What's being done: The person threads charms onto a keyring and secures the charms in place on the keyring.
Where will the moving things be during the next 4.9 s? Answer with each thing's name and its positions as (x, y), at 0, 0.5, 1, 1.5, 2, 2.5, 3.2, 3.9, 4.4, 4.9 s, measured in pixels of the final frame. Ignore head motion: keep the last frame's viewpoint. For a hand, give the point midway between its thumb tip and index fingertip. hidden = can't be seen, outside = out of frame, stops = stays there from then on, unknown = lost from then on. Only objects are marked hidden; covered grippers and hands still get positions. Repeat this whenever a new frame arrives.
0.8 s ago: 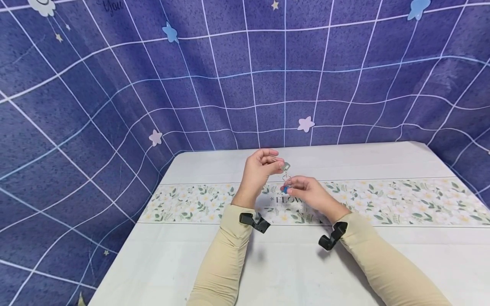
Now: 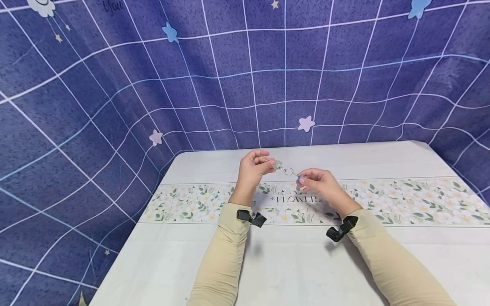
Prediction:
metal keyring with clasp and blue charm: (290, 173) (293, 171) (296, 174) stops
left hand: (267, 158) (268, 163) (272, 170) (274, 171) (273, 172) (275, 175) stops
right hand: (294, 178) (303, 174) stops

